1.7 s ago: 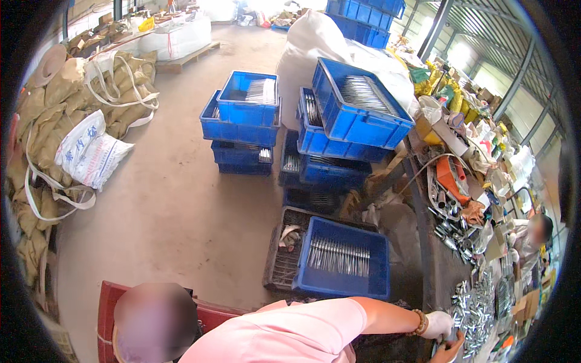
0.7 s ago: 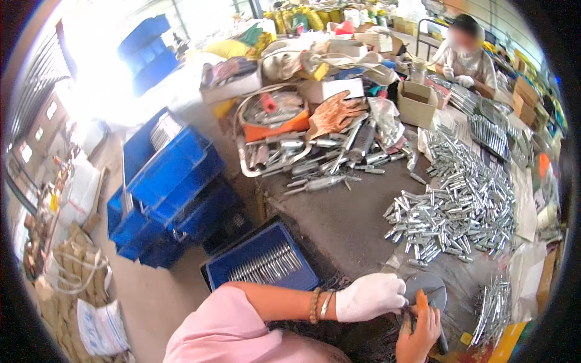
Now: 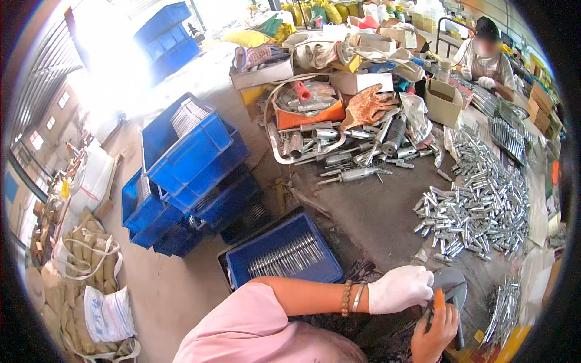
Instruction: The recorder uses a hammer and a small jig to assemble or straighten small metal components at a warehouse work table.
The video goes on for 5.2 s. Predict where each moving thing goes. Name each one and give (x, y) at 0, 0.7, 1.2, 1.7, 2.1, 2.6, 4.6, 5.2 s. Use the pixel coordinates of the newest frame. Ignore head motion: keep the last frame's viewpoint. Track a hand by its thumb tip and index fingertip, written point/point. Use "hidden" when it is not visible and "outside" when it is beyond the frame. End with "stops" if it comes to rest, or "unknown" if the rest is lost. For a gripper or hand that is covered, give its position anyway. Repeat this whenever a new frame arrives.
small dark hammer: (457, 327) (461, 305) (455, 307) (457, 306) stops
metal sleeve with hinged rod: hidden (430, 302) (429, 302) (430, 302) (426, 307) (415, 307) hidden hidden
short metal sleeve: hidden hidden hidden hidden hidden hidden (408, 220) (408, 257)
left hand: (422, 305)/(418, 299) (418, 297)/(427, 292) (416, 298)/(425, 294) (418, 298)/(425, 295) (417, 301)/(426, 294) (405, 307)/(414, 283) (405, 232)/(405, 218) (399, 259)/(411, 240)
right hand: (429, 314)/(438, 289) (452, 324)/(465, 306) (449, 332)/(457, 311) (450, 323)/(464, 303) (425, 333)/(436, 323) (392, 339)/(401, 328) (383, 342)/(390, 328) (476, 341)/(486, 332)

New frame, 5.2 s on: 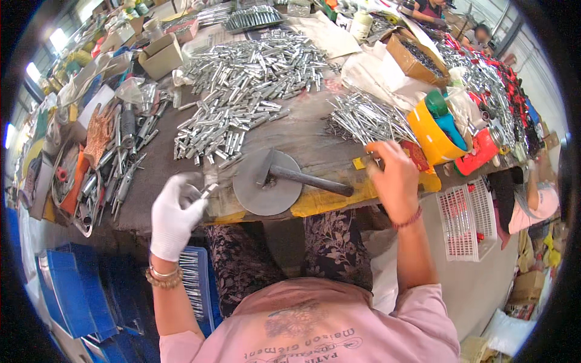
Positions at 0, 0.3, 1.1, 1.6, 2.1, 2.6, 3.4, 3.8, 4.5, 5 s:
short metal sleeve: (208, 191) (249, 198) (257, 200) stops
thin metal rod: hidden (381, 155) (289, 189) (271, 198) (270, 198) (283, 196) (273, 197) hidden hidden (286, 195)
left hand: (202, 200)/(196, 178) (242, 205)/(241, 187) (254, 205)/(251, 197) stops
right hand: (370, 166)/(367, 152) (384, 162)/(387, 153) (323, 191)/(304, 183) (293, 202)/(284, 197) (289, 199)/(279, 197) (351, 142)/(347, 131) (282, 190)/(273, 184) (280, 195)/(269, 188) (273, 198)/(266, 192) (320, 196)/(297, 171)

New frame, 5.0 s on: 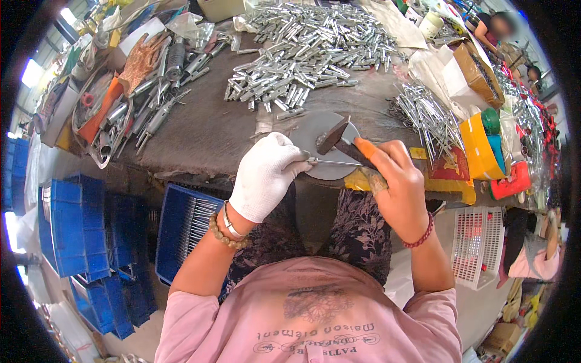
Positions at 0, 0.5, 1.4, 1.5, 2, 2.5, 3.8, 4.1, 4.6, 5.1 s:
short metal sleeve: (311, 161) (312, 161) (298, 171) (298, 171) (208, 221) (202, 200) hidden hidden hidden hidden
thin metal rod: (339, 163) (340, 161) (311, 201) (311, 205) (220, 224) (214, 203) hidden hidden hidden hidden
short metal sleeve: hidden hidden hidden hidden hidden hidden (287, 113) (307, 157) stops
thin metal rod: hidden hidden hidden hidden hidden hidden hidden (430, 148) (382, 158) (333, 163)
left hand: (303, 168)/(303, 160) (302, 167)/(303, 158) (301, 187)/(287, 156) (299, 187)/(282, 156) (203, 212)/(194, 208) (198, 196)/(191, 197) (281, 118)/(280, 102) (301, 162)/(303, 146) (308, 165)/(305, 156) (304, 165)/(304, 155)
right hand: (374, 173)/(361, 141) (373, 171)/(362, 136) (314, 226)/(310, 208) (315, 227)/(311, 206) (354, 167)/(368, 139) (355, 170)/(368, 143) (426, 163)/(433, 146) (430, 158)/(433, 139) (407, 174)/(398, 159) (359, 179)/(352, 166)

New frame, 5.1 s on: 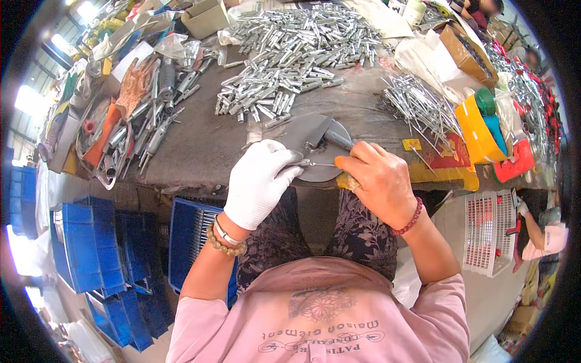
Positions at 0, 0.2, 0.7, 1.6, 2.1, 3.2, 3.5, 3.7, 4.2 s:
small dark hammer: (336, 138) (336, 138) (336, 138) (336, 138) (336, 138) (341, 139) (344, 146) (324, 153) (336, 152)
short metal sleeve: (302, 163) (304, 163) (299, 167) (300, 166) (305, 171) (307, 166) (305, 164) (308, 160) (315, 151)
thin metal rod: (324, 164) (324, 164) (320, 167) (328, 163) (326, 170) (333, 169) (333, 168) (334, 163) (336, 151)
left hand: (296, 170)/(295, 159) (296, 169)/(295, 160) (293, 175)/(292, 166) (295, 172)/(294, 163) (298, 176)/(297, 168) (300, 174)/(295, 166) (298, 172)/(292, 165) (295, 171)/(291, 164) (322, 160)/(314, 156)
right hand: (353, 178)/(343, 166) (352, 176)/(341, 164) (352, 167)/(341, 158) (403, 123)/(394, 117) (385, 130)/(379, 124) (356, 156)/(345, 125) (365, 173)/(348, 140) (361, 178)/(339, 151) (356, 156)/(356, 138)

